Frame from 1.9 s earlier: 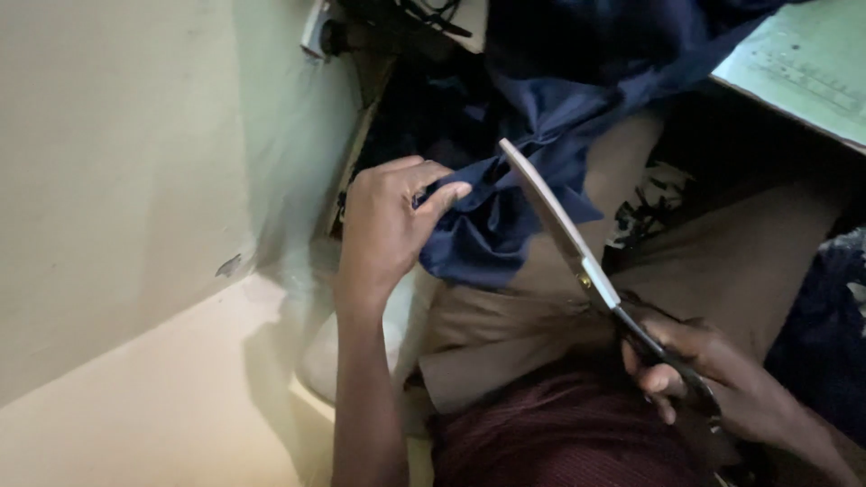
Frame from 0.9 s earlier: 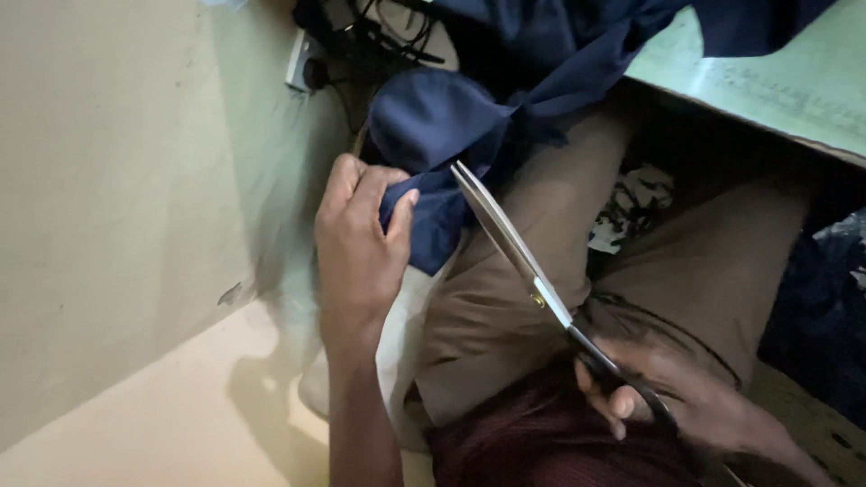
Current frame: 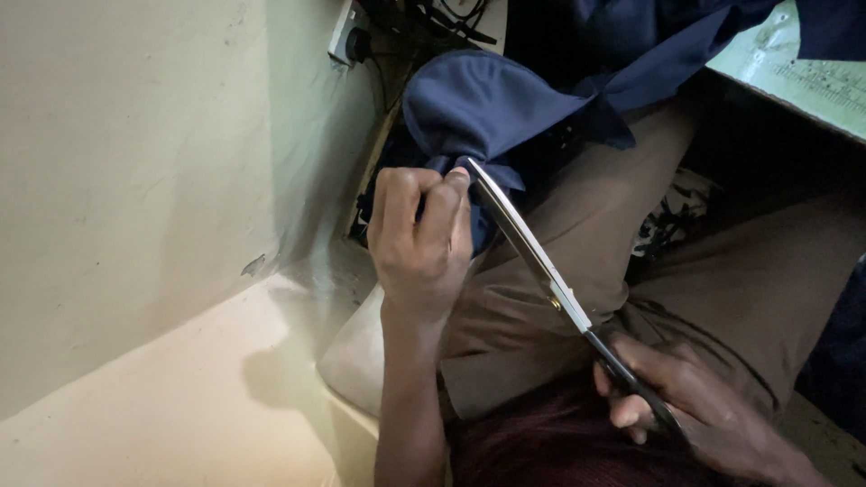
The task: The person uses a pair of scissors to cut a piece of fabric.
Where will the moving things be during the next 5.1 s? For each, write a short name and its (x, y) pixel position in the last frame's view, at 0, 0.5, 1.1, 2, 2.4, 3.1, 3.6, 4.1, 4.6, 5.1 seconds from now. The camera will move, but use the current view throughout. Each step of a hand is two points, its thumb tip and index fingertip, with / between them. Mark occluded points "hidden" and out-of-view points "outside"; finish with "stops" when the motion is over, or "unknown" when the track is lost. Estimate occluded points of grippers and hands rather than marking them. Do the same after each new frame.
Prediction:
large black-handled scissors: (563, 296) (605, 291) (559, 271) (565, 263) (594, 268) (593, 300) (592, 301) (624, 299) (597, 281) (602, 266)
navy blue fabric: (555, 84) (571, 86) (548, 97) (520, 90) (531, 90) (607, 75) (592, 83) (597, 74) (608, 72) (571, 70)
left hand: (456, 166)/(459, 186) (464, 166)/(475, 152) (428, 176)/(432, 187) (405, 170)/(423, 187) (427, 182)/(430, 152) (504, 164)/(499, 170) (496, 168)/(499, 182) (504, 165)/(513, 142) (474, 165)/(487, 163) (450, 160)/(465, 173)
right hand: (599, 412)/(602, 403) (653, 394)/(641, 406) (611, 369)/(612, 364) (615, 367)/(612, 342) (652, 366)/(649, 359) (662, 406)/(623, 411) (639, 419)/(623, 407) (676, 409)/(665, 427) (652, 389)/(629, 385) (667, 371)/(658, 360)

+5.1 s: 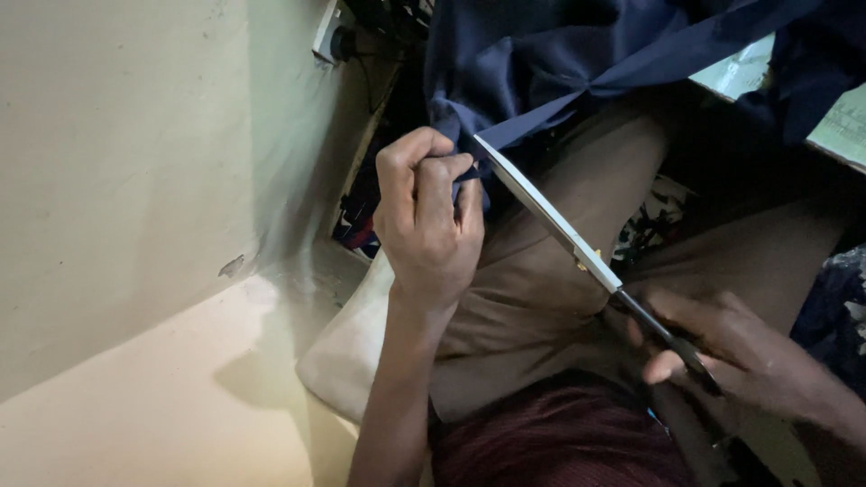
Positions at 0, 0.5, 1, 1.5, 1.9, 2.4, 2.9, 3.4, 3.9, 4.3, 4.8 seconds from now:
large black-handled scissors: (593, 262) (615, 271) (634, 285) (603, 296) (592, 300) (620, 298) (571, 268) (592, 273) (598, 281) (651, 279) (618, 283)
navy blue fabric: (568, 65) (572, 65) (663, 59) (650, 66) (633, 61) (636, 67) (644, 66) (625, 72) (624, 74) (645, 69) (675, 55)
left hand: (445, 153)/(461, 166) (455, 156)/(454, 154) (553, 157)/(533, 162) (520, 151)/(518, 162) (513, 156)/(512, 175) (543, 165)/(544, 127) (459, 155)/(471, 172) (449, 149)/(468, 182) (466, 152)/(464, 161) (551, 154)/(529, 157) (551, 128)/(549, 129)
right hand: (656, 365)/(646, 355) (665, 374)/(665, 371) (685, 396)/(633, 389) (680, 410)/(619, 403) (637, 414)/(621, 412) (661, 405)/(637, 409) (620, 378)/(604, 363) (637, 376)/(635, 361) (650, 386)/(650, 380) (686, 383)/(671, 396) (684, 391)/(622, 391)

